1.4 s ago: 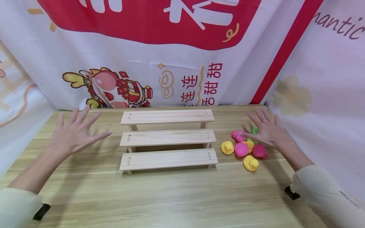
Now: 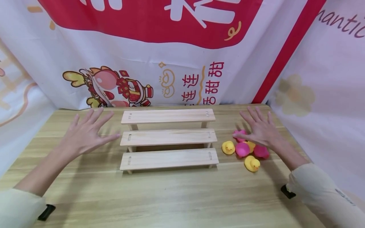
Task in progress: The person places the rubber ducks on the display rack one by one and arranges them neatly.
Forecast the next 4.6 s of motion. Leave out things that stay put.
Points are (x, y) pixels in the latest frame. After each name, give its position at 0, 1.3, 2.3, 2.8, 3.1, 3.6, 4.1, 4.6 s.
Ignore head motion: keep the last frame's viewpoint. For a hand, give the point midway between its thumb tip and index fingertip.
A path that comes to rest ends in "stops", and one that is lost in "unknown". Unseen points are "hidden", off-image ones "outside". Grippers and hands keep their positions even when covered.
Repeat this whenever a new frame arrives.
pink rubber duck: (240, 136) (240, 136) (240, 136) (240, 136) (239, 136) (240, 136) (236, 127) (232, 121)
left hand: (114, 123) (124, 134) (126, 137) stops
right hand: (235, 122) (239, 128) (240, 129) (232, 130) (231, 132) (232, 133) (229, 126) (225, 118)

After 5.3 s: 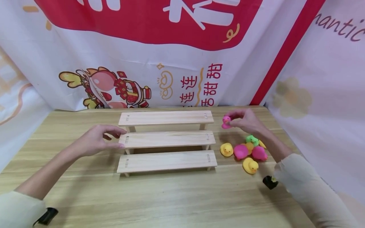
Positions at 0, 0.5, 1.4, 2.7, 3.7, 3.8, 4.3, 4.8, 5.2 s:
pink rubber duck: (227, 122) (225, 118) (214, 110) (192, 114) (174, 114) (172, 114) (164, 114) (158, 115) (152, 116)
right hand: (223, 120) (220, 115) (210, 107) (189, 111) (171, 111) (169, 111) (160, 111) (154, 112) (148, 113)

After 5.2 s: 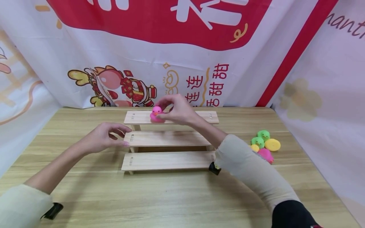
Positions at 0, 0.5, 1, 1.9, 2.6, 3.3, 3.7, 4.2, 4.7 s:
pink rubber duck: (157, 115) (151, 115) (146, 116) stops
right hand: (154, 113) (148, 113) (142, 114) stops

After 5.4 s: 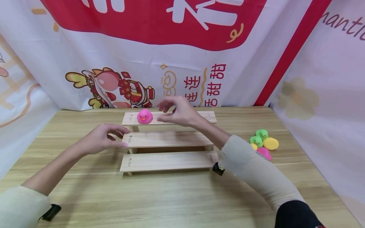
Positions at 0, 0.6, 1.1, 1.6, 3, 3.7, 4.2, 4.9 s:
right hand: (155, 114) (165, 114) (178, 114) (192, 113) (222, 122) (225, 142) (225, 148) (226, 146)

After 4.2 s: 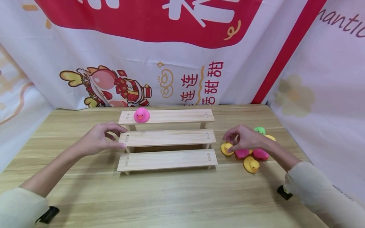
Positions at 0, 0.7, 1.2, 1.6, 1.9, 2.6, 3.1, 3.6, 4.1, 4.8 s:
yellow rubber duck: (227, 149) (226, 146) (224, 141) (224, 137) (224, 135) (225, 126) (225, 122) (224, 117) (223, 114) (220, 110)
right hand: (223, 147) (224, 145) (222, 139) (222, 133) (223, 131) (224, 122) (223, 118) (222, 112) (221, 108) (218, 105)

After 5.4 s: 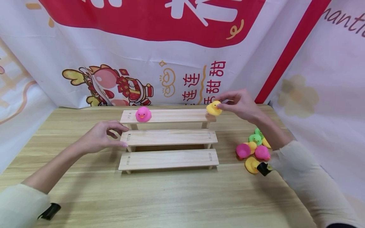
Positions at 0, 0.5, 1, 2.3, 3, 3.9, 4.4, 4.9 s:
yellow rubber duck: (214, 108) (208, 108) (201, 108) (182, 112) (176, 113) (173, 113) stops
right hand: (212, 103) (205, 102) (199, 103) (178, 109) (171, 109) (169, 110) stops

